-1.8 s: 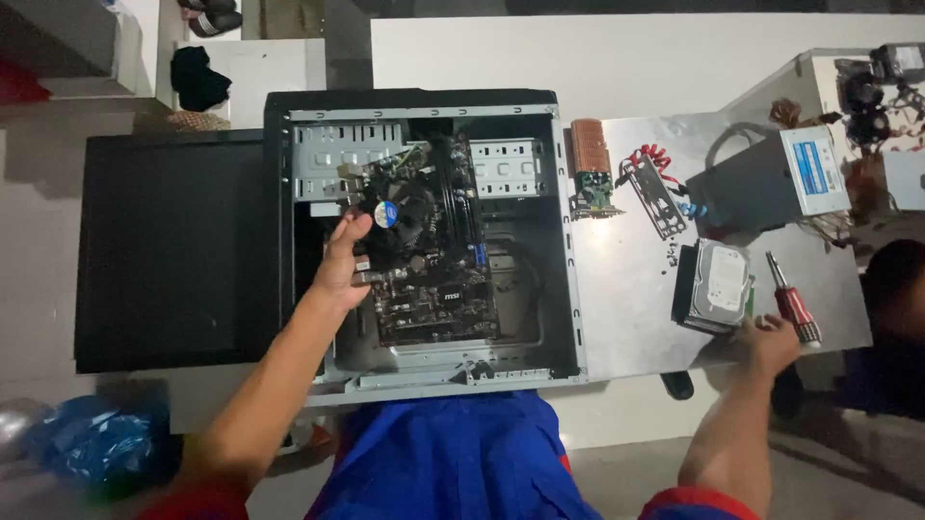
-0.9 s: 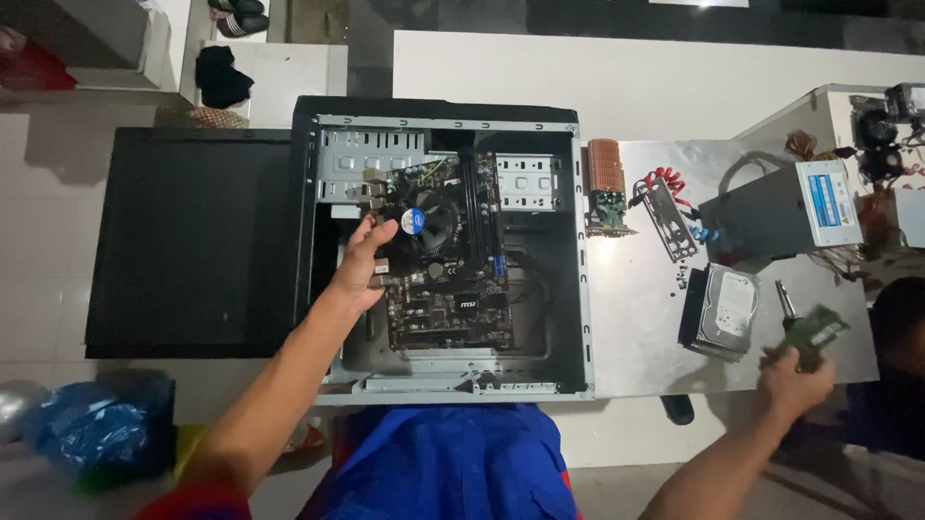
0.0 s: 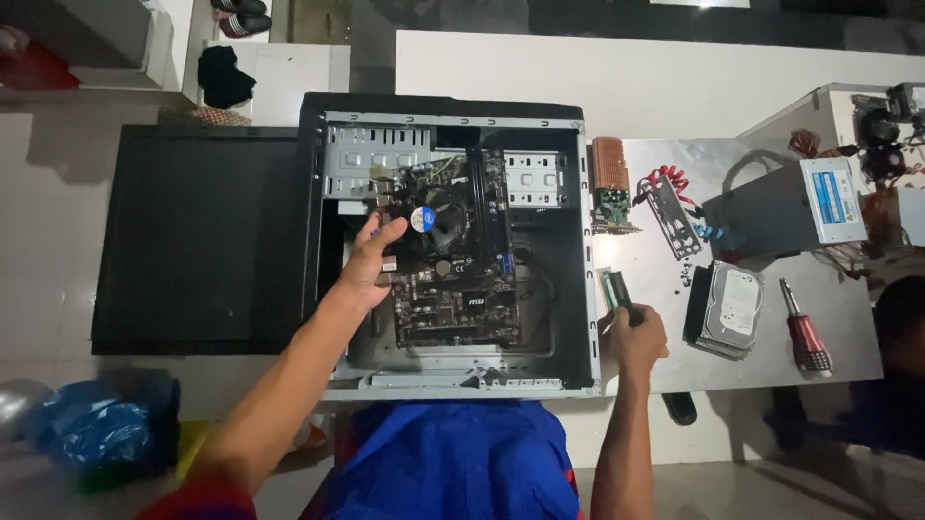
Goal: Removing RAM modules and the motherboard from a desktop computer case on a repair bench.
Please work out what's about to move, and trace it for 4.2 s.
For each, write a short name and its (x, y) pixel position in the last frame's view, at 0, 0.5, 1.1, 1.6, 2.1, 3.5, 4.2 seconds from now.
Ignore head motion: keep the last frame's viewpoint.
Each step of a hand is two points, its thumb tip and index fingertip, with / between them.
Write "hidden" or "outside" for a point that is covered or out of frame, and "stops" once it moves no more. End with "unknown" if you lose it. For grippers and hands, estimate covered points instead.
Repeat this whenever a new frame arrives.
green RAM stick: (623, 298) (614, 215) (525, 203) (555, 191) (549, 193) (514, 197) (497, 213)
left hand: (399, 230)/(394, 216) (408, 224)/(381, 218) (387, 215)/(374, 216) (406, 224)/(404, 218) (418, 222)/(421, 223) (382, 206)/(390, 212) (393, 206)/(400, 216)
right hand: (619, 311)/(630, 308) (604, 224)/(615, 212) (519, 200)/(530, 203) (511, 195)/(527, 185) (505, 192)/(515, 199) (498, 190)/(490, 193) (497, 211)/(500, 200)

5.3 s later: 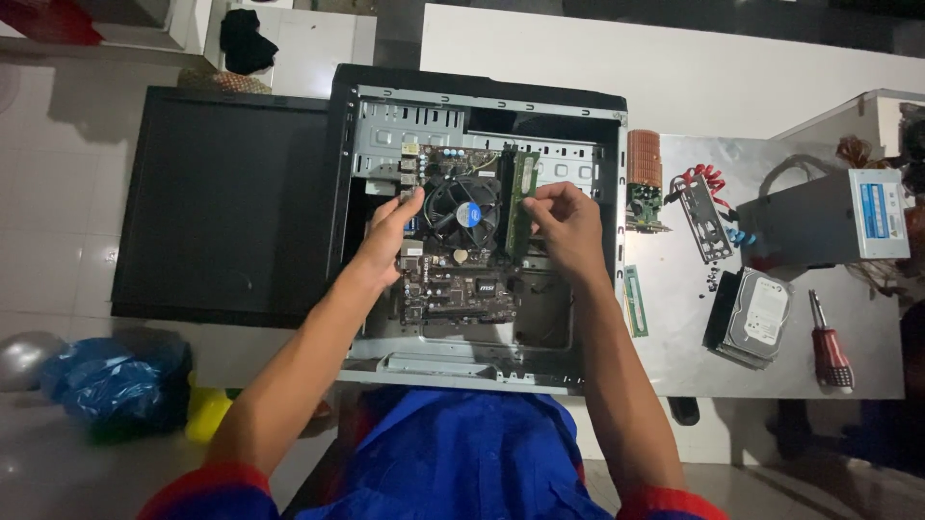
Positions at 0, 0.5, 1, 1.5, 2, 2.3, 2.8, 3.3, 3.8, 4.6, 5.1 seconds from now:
green RAM stick: (522, 205) (518, 205) (515, 206) (513, 207) (513, 207) (509, 207) (508, 203) (507, 195) (499, 186) (507, 193) (522, 218)
left hand: (416, 192)/(411, 200) (421, 189)/(406, 200) (419, 193)/(418, 200) (424, 189)/(417, 197) (428, 184)/(409, 196) (429, 185)/(413, 194) (419, 192)/(423, 206) (409, 189)/(416, 194) (398, 187)/(407, 191) (413, 185)/(419, 192) (435, 201)/(434, 222)
right hand: (523, 204)/(529, 198) (519, 206)/(526, 200) (517, 208)/(527, 200) (513, 208)/(524, 201) (517, 207)/(527, 204) (509, 208)/(519, 205) (502, 211)/(519, 206) (505, 224)/(521, 191) (509, 238)/(518, 203) (517, 209)/(514, 197) (518, 183)/(512, 186)

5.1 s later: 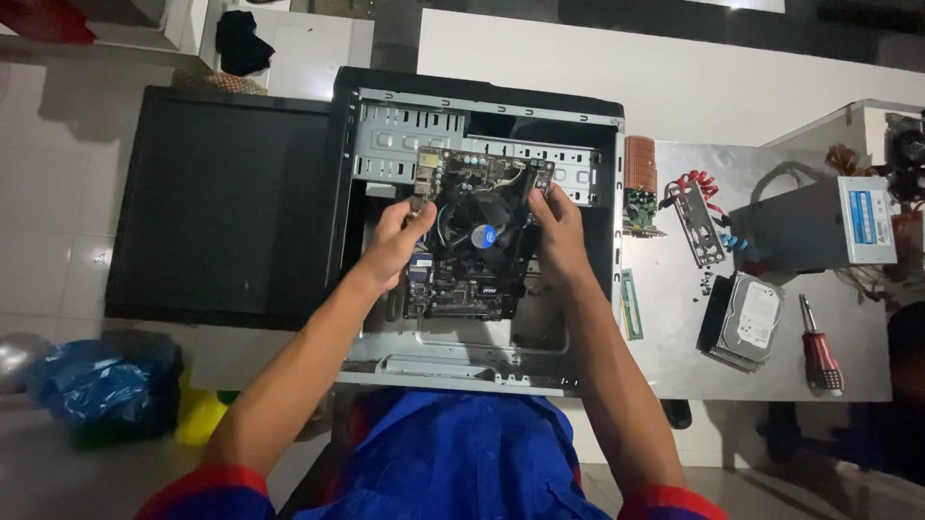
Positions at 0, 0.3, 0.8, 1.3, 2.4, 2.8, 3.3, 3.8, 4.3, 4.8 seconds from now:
motherboard with CPU fan: (474, 238) (477, 238) (472, 240) (467, 241) (451, 218) (445, 212) (460, 235) stops
green RAM stick: (522, 220) (526, 221) (520, 221) (517, 223) (487, 176) (484, 165) (510, 209) (514, 216) (511, 210) (509, 208)
left hand: (436, 202)/(433, 224) (442, 200)/(427, 231) (437, 200)/(427, 228) (428, 196)/(423, 226) (390, 169)/(388, 173) (380, 165)/(384, 173) (413, 175)/(392, 186) (416, 188)/(412, 194) (408, 185)/(419, 204) (413, 180)/(403, 192)
right hand: (519, 185)/(513, 188) (543, 193)/(536, 199) (529, 188)/(522, 192) (529, 196)/(538, 160) (493, 243)/(531, 164) (501, 237)/(518, 169) (528, 201)/(529, 158) (540, 196)/(545, 152) (517, 211)/(548, 153) (521, 206)/(550, 154)

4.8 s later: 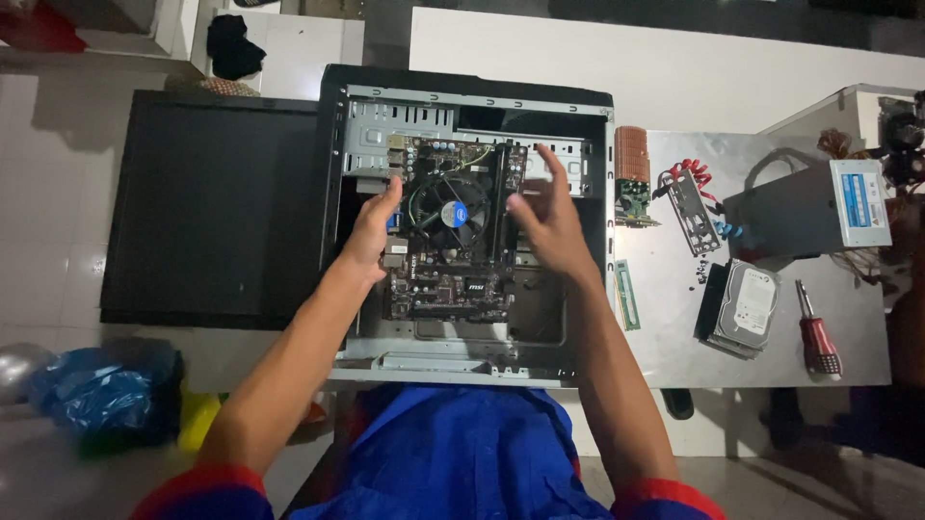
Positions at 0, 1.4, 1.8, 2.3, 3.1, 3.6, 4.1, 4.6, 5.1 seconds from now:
green RAM stick: (626, 295) (680, 260) (646, 155) (535, 188) (529, 187) (520, 195) (514, 203) stops
right hand: (511, 197)/(538, 145) (677, 255)/(682, 248) (640, 151)/(643, 147) (526, 171)/(524, 180) (515, 183)/(517, 161) (522, 184)/(520, 183) (511, 189)/(511, 191) stops

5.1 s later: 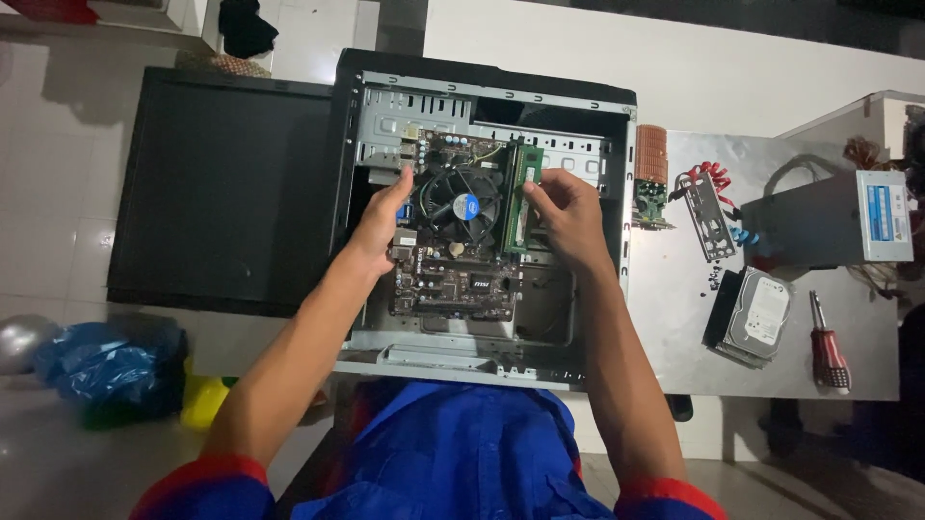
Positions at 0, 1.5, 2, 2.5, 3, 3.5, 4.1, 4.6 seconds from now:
left hand: (410, 166)/(413, 175) (414, 165)/(413, 180) (418, 168)/(415, 177) (403, 174)/(420, 187) (418, 179)/(420, 195) (419, 171)/(414, 192) (422, 168)/(424, 189) (422, 168)/(409, 195)

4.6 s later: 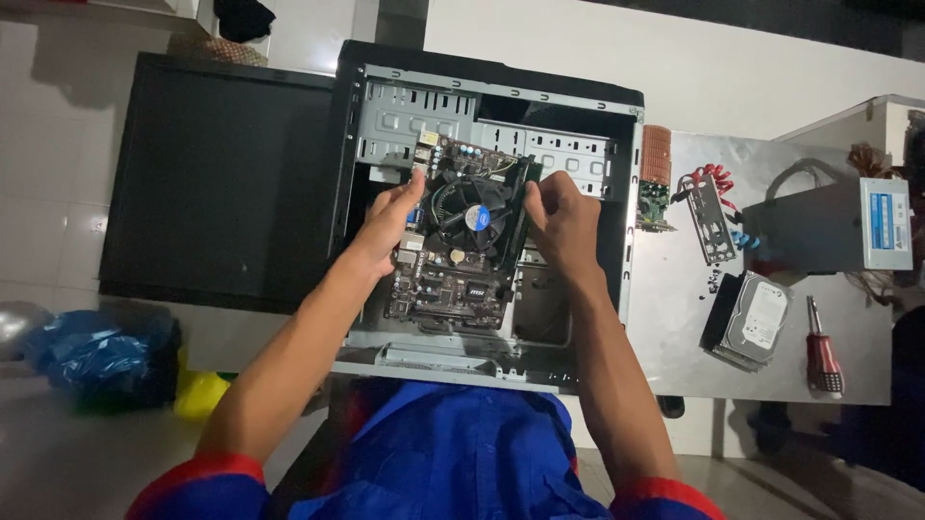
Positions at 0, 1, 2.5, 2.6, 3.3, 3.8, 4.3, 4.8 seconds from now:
motherboard with CPU fan: (462, 237) (463, 236) (458, 238) (458, 236) (462, 240) (469, 236) (480, 287) (477, 281)
green RAM stick: (513, 212) (514, 210) (509, 212) (510, 210) (512, 213) (509, 180) (484, 230) (467, 222)
green RAM stick: (523, 214) (524, 213) (521, 214) (521, 212) (522, 215) (518, 177) (488, 223) (470, 214)
left hand: (427, 169)/(412, 194) (425, 170)/(423, 191) (419, 170)/(419, 189) (416, 171)/(414, 193) (418, 175)/(427, 202) (407, 208)/(420, 220) (413, 177)/(453, 195) (411, 198)/(411, 204)
right hand: (534, 187)/(537, 199) (533, 186)/(535, 198) (527, 187)/(531, 198) (529, 187)/(532, 198) (527, 183)/(530, 194) (554, 178)/(523, 164) (515, 218)/(479, 198) (490, 223)/(488, 196)

